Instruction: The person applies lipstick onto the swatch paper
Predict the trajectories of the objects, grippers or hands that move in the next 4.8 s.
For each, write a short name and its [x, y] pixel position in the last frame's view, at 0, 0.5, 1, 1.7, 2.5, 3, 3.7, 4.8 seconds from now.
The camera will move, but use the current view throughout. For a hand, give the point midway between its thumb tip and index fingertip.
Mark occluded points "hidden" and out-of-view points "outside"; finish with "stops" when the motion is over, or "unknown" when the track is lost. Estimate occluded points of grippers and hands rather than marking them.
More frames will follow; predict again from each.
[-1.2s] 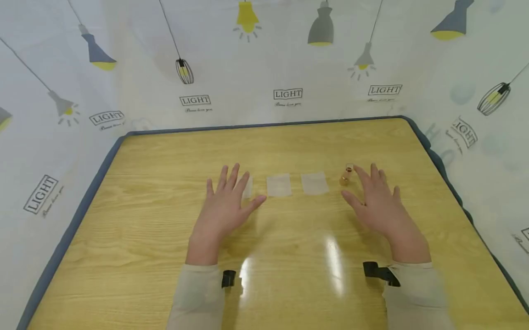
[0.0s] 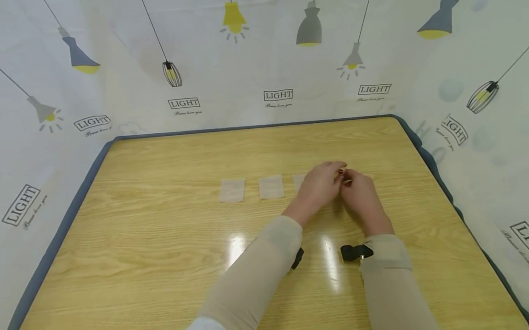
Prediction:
red lipstick in gold tube: [341, 176] [338, 172] [331, 170] [308, 182] [295, 193] [298, 189] stops
clear lipstick cap: [337, 167] [334, 166] [322, 165] [295, 177] [279, 191] [254, 187] [196, 188] [188, 193]
left hand: [341, 169] [337, 166] [320, 160] [294, 173] [278, 189] [254, 182] [207, 180] [196, 185]
right hand: [337, 178] [335, 172] [326, 169] [306, 182] [292, 194] [296, 190] stops

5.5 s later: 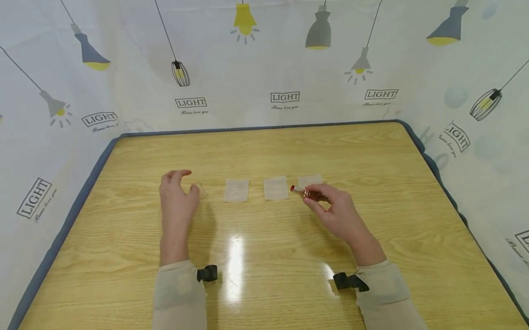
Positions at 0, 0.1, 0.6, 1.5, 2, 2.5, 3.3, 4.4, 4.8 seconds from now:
red lipstick in gold tube: [306, 192] [306, 192] [303, 181] [290, 185] [289, 186] [289, 186] [285, 186] [281, 186] [279, 180]
left hand: [197, 178] [197, 176] [240, 170] [289, 185] [284, 181] [283, 182] [279, 181] [276, 176] [250, 179]
right hand: [303, 195] [302, 195] [301, 184] [290, 188] [290, 188] [289, 189] [287, 188] [286, 189] [284, 181]

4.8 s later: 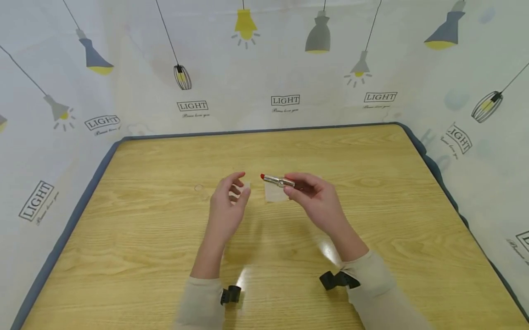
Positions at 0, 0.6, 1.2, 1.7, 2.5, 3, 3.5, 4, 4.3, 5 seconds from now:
red lipstick in gold tube: [279, 182] [259, 181] [243, 193] [240, 195] [240, 194] [247, 187] [250, 186] [254, 184] [263, 181] [277, 185]
left hand: [250, 181] [242, 207] [245, 211] stops
right hand: [284, 183] [261, 181] [245, 191] [242, 196] [243, 195] [251, 187] [255, 187] [258, 183] [264, 180] [279, 185]

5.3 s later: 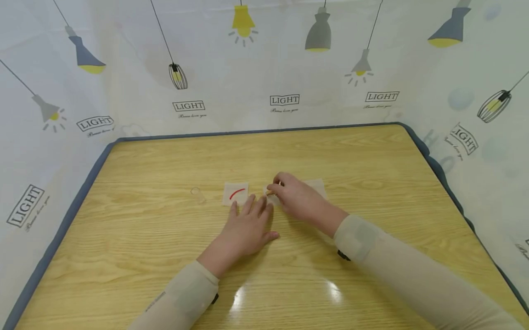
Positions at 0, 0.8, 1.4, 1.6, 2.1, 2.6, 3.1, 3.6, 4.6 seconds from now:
red lipstick in gold tube: [271, 192] [283, 191] [290, 191] [291, 190] [294, 188] [309, 176] [322, 170] [316, 184] [311, 191]
right hand: [273, 191] [286, 194] [292, 193] [293, 192] [294, 188] [307, 175] [321, 169] [314, 183] [310, 187]

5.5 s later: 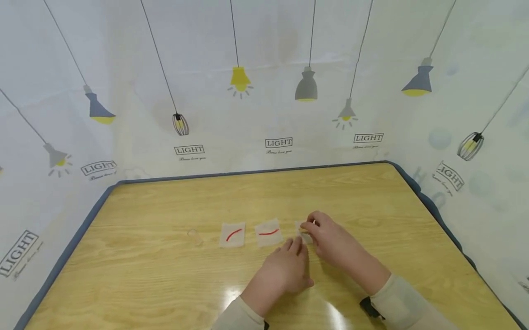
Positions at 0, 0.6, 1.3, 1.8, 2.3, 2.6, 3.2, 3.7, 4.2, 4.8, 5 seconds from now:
red lipstick in gold tube: [305, 229] [302, 231] [304, 233] [318, 228] [322, 227] [324, 222] [321, 221] [319, 212] [300, 211] [288, 215] [282, 212]
right hand: [307, 227] [301, 229] [306, 232] [315, 227] [320, 225] [321, 219] [319, 219] [320, 210] [304, 210] [293, 214] [287, 214]

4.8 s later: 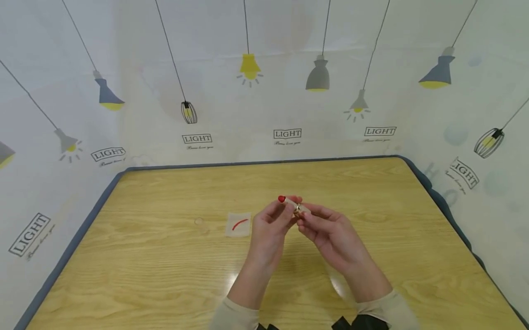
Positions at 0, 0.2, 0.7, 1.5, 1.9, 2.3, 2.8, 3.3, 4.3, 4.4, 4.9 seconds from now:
red lipstick in gold tube: [296, 208] [290, 205] [285, 210] [283, 213] [282, 217] [281, 213] [287, 213] [287, 215] [295, 211] [294, 211] [288, 216]
clear lipstick cap: [201, 225] [201, 225] [201, 225] [201, 225] [201, 225] [201, 225] [201, 225] [201, 225] [229, 208] [234, 208] [262, 212]
left hand: [296, 199] [290, 198] [283, 203] [279, 206] [277, 210] [262, 200] [197, 203] [204, 215] [236, 204] [241, 204] [259, 209]
right hand: [301, 208] [296, 207] [290, 210] [287, 211] [287, 215] [288, 213] [292, 213] [292, 215] [299, 210] [300, 210] [294, 214]

